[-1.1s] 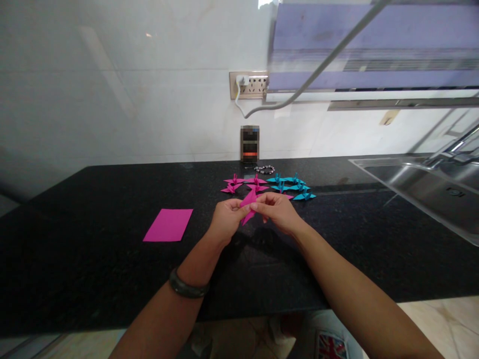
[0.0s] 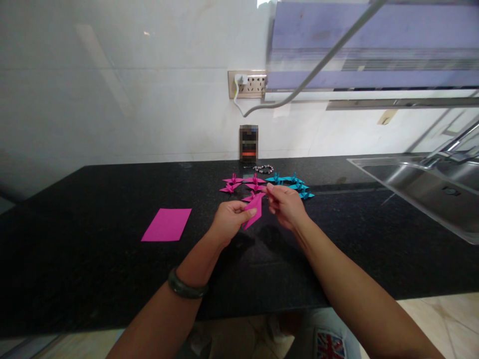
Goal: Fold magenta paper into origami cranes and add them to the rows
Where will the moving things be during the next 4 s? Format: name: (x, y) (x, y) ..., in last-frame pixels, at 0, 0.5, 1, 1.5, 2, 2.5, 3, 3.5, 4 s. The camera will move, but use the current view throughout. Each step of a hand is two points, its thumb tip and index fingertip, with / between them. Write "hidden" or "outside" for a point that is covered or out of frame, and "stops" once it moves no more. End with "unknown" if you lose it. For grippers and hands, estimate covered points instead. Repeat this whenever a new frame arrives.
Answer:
partly folded magenta paper crane: (254, 209) (256, 204) (260, 199) (249, 202) (250, 203) (246, 203) stops
left hand: (259, 212)/(256, 214) (261, 210)/(255, 213) (255, 206)/(251, 221) (246, 200)/(245, 201) (253, 205)/(249, 209) (246, 200)/(245, 199) (243, 198)/(243, 199) (245, 198)/(243, 200) (247, 199)/(246, 202)
right hand: (267, 186)/(265, 196) (257, 194)/(266, 207) (262, 190)/(271, 203) (250, 203)/(255, 208) (257, 196)/(254, 195) (253, 198)/(254, 198) (247, 213)/(245, 208) (247, 210)/(244, 210) (250, 207)/(248, 209)

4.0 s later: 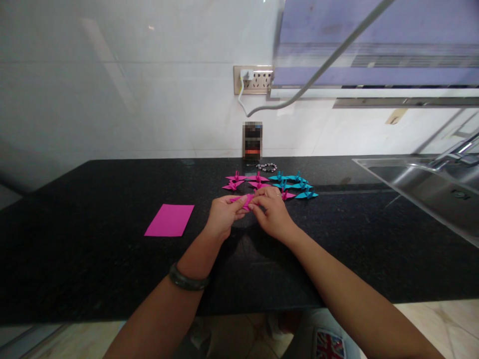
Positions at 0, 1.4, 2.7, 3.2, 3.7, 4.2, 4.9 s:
left hand: (250, 197)/(249, 200) (252, 200)/(249, 206) (253, 203)/(252, 201) (254, 207)/(253, 206) (253, 201)/(253, 206) stops
right hand: (252, 205)/(251, 207) (252, 203)/(255, 190) (255, 202)/(254, 202) (258, 206)/(252, 204) (259, 205)/(252, 205) (256, 204)/(252, 202) (256, 204)/(255, 207)

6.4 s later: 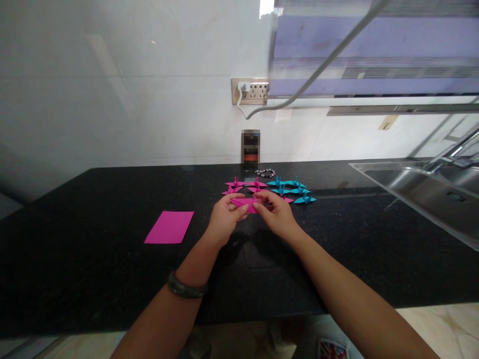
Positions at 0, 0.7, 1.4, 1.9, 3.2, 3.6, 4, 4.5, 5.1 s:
left hand: (251, 206)/(245, 198) (252, 208)/(246, 194) (254, 208)/(250, 203) (253, 209)/(251, 202) (253, 211)/(251, 208) (254, 209)/(247, 206) (252, 208)/(248, 204) (252, 207)/(245, 205) (254, 210)/(252, 205)
right hand: (256, 205)/(253, 196) (257, 206)/(254, 201) (256, 207)/(256, 206) (255, 208)/(255, 207) stops

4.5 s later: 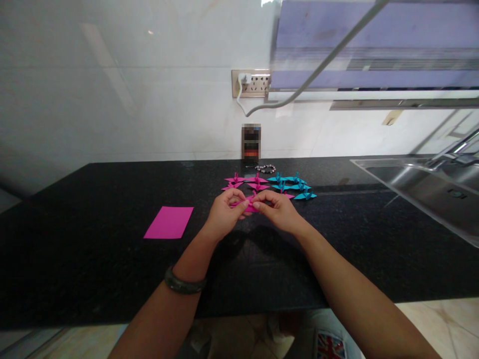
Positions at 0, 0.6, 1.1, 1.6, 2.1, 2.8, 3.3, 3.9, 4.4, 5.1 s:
partly folded magenta paper crane: (250, 205) (250, 203) (250, 205) (250, 205) (248, 201) (243, 213) (249, 204) stops

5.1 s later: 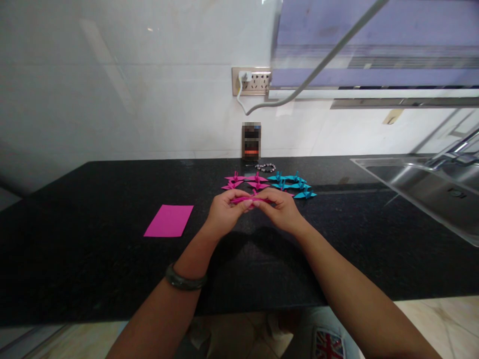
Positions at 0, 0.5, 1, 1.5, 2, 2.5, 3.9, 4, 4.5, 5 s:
left hand: (254, 202)/(252, 199) (252, 201)/(249, 204) (251, 199)/(248, 201) (254, 201)/(251, 201) (251, 202)/(248, 208) (251, 201)/(251, 200) (250, 203)/(253, 201) stops
right hand: (255, 204)/(251, 204) (254, 206)/(252, 206) (256, 204)/(251, 205) (258, 195)/(253, 196) (253, 202)/(253, 204) (255, 198)/(257, 195) (255, 202)/(250, 204) (255, 203)/(248, 203) (255, 201)/(248, 201) (256, 201)/(253, 203)

